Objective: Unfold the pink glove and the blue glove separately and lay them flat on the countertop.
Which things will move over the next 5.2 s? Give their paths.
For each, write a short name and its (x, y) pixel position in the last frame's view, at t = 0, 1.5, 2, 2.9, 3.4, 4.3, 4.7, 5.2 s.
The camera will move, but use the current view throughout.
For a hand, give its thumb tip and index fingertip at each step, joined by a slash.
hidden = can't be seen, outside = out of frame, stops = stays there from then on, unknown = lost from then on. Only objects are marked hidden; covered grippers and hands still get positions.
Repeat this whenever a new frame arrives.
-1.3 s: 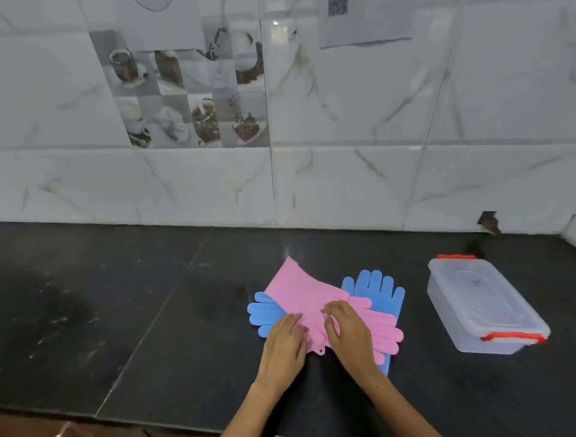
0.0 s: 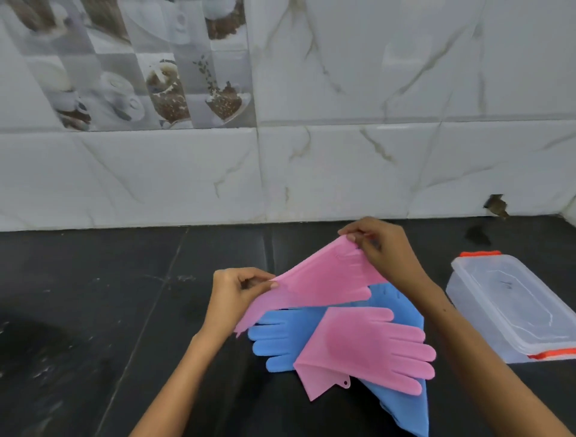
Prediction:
pink silicone glove: (315, 279) (185, 345) stops
pink silicone glove: (351, 347) (343, 339) (222, 301) (202, 343) stops
blue silicone glove: (402, 401) (402, 401) (402, 401) (371, 339) (391, 338) (451, 336) (433, 340) (433, 340)
blue silicone glove: (292, 333) (292, 333) (292, 333) (292, 333) (292, 333) (340, 329) (336, 322) (344, 285)
left hand: (277, 283)/(277, 275) (313, 349)/(316, 345) (201, 301)/(202, 296) (314, 344)/(312, 336) (365, 364)/(357, 358) (318, 364)/(313, 349) (309, 336)/(312, 337) (306, 244)/(310, 242)
right hand: (354, 237)/(341, 235) (382, 359)/(375, 355) (266, 256)/(257, 258) (356, 331)/(358, 323) (409, 324)/(418, 313) (367, 320)/(363, 312) (366, 353)/(359, 340) (363, 293)/(362, 295)

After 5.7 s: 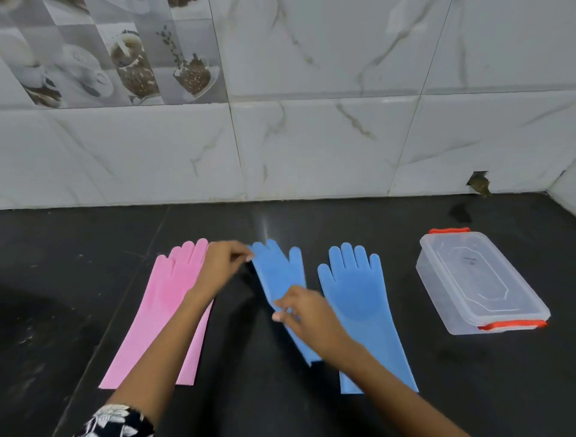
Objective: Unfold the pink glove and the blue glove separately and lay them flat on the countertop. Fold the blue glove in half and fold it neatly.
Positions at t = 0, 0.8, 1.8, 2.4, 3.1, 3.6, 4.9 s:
blue silicone glove: (364, 315) (364, 315) (364, 315) (393, 319) (368, 297) (275, 309) (260, 298)
blue silicone glove: (286, 288) (277, 318) stops
left hand: (246, 260)/(253, 256) (308, 317)/(300, 290) (316, 307)/(308, 281) (391, 279)/(382, 283) (324, 253)/(324, 248) (259, 278)/(257, 281) (248, 269)/(245, 266)
right hand: (273, 313)/(274, 305) (344, 302)/(347, 280) (339, 296)/(345, 274) (391, 349)/(394, 347) (330, 328)/(333, 314) (305, 299)/(307, 294) (283, 252)/(291, 239)

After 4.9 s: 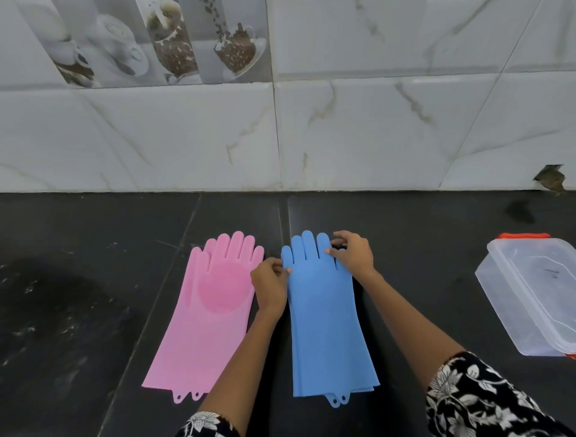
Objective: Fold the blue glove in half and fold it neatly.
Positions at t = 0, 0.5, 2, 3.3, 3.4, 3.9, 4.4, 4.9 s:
blue silicone glove: (324, 314) (324, 314) (319, 315) (320, 298) (318, 285) (316, 284) (316, 283) (311, 280)
blue silicone glove: (294, 351) (296, 376) hidden hidden hidden hidden hidden hidden
left hand: (289, 267)/(286, 264) (306, 328)/(300, 336) (292, 347)/(288, 347) (290, 314)/(296, 313) (286, 305)/(291, 311) (287, 302)/(291, 300) (292, 303)/(293, 309) (310, 283)/(305, 255)
right hand: (327, 250)/(334, 235) (354, 337)/(362, 335) (351, 361)/(358, 357) (350, 312)/(340, 310) (346, 302)/(343, 304) (341, 310)/(346, 300) (348, 299)/(347, 293) (308, 287)/(305, 263)

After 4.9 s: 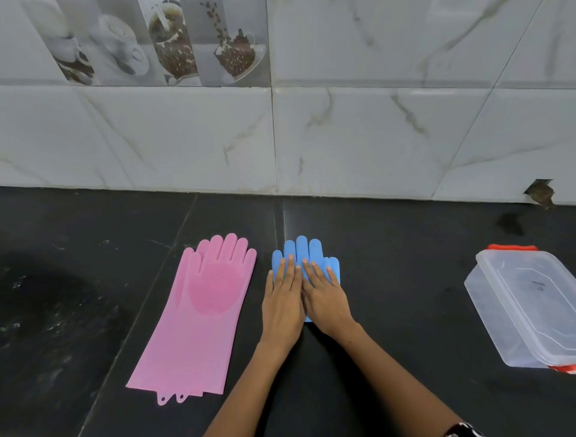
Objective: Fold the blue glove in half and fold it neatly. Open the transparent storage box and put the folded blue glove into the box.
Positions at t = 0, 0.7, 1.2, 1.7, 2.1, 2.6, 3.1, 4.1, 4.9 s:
transparent storage box with red latches: (526, 320) (526, 320) (526, 320) (524, 310) (474, 317) (453, 306) (446, 302) (461, 306) (467, 327)
transparent box lid: (536, 303) (536, 303) (536, 303) (540, 296) (476, 303) (453, 293) (446, 291) (459, 290) (465, 313)
left hand: (301, 287)/(297, 259) (295, 286)/(286, 261) (343, 283)/(354, 268) (464, 302)/(473, 285) (483, 296)/(483, 265) (503, 299)/(493, 266) (501, 298)/(492, 264) (414, 268)/(411, 273) (452, 367)/(401, 268)
right hand: (299, 291)/(297, 267) (315, 283)/(320, 258) (383, 272)/(383, 259) (507, 327)/(521, 287) (521, 352)/(500, 321) (532, 285)/(519, 280) (516, 292)/(517, 281) (447, 276)/(443, 251) (479, 345)/(458, 272)

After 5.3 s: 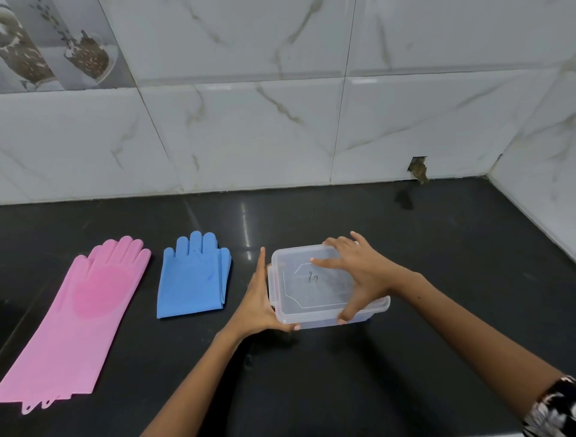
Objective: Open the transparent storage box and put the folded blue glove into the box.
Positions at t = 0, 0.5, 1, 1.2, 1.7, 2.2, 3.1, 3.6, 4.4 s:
blue silicone glove: (193, 279) (193, 279) (193, 279) (193, 279) (193, 279) (193, 279) (207, 287) (221, 303) (213, 298)
transparent storage box with red latches: (326, 296) (325, 286) (325, 286) (325, 286) (322, 276) (316, 276) stops
transparent box lid: (328, 281) (364, 241) (397, 259) stops
left hand: (305, 323)/(266, 247) (294, 332)/(268, 243) (339, 278)/(318, 242) (327, 270)/(310, 238) (304, 258)/(284, 234) (265, 268)/(259, 249) (226, 309)/(217, 317) (179, 297)/(184, 269) (168, 300)/(171, 271)
right hand: (334, 314)/(311, 259) (361, 252)/(357, 226) (368, 260)/(401, 259) (385, 243)/(398, 237) (337, 255)/(347, 231) (317, 261)/(317, 245) (249, 308)/(246, 304) (239, 310)/(251, 286) (231, 294)/(240, 273)

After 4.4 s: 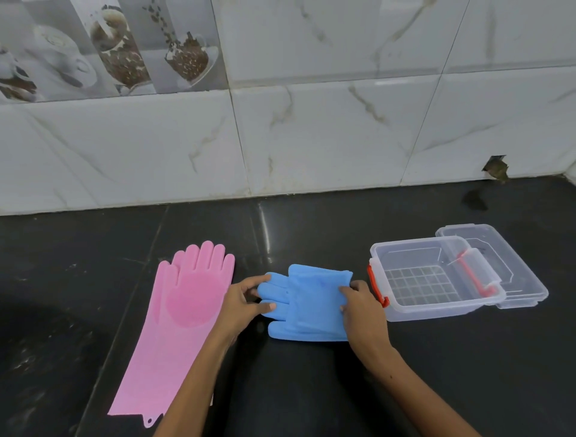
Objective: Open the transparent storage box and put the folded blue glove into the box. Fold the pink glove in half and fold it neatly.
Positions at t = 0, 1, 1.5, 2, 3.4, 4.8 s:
pink silicone glove: (184, 329) (184, 329) (184, 329) (184, 329) (184, 329) (200, 321)
blue silicone glove: (310, 305) (449, 263) (436, 268) (429, 269) (423, 271) (422, 265)
left hand: (274, 308)/(269, 277) (413, 270)/(393, 242) (414, 266)/(414, 230) (424, 279)/(416, 248) (424, 286)/(406, 256) (183, 325)/(182, 309)
right hand: (338, 301)/(342, 278) (482, 259)/(475, 239) (443, 273)/(430, 242) (463, 279)/(424, 246) (450, 275)/(435, 253) (238, 311)/(238, 308)

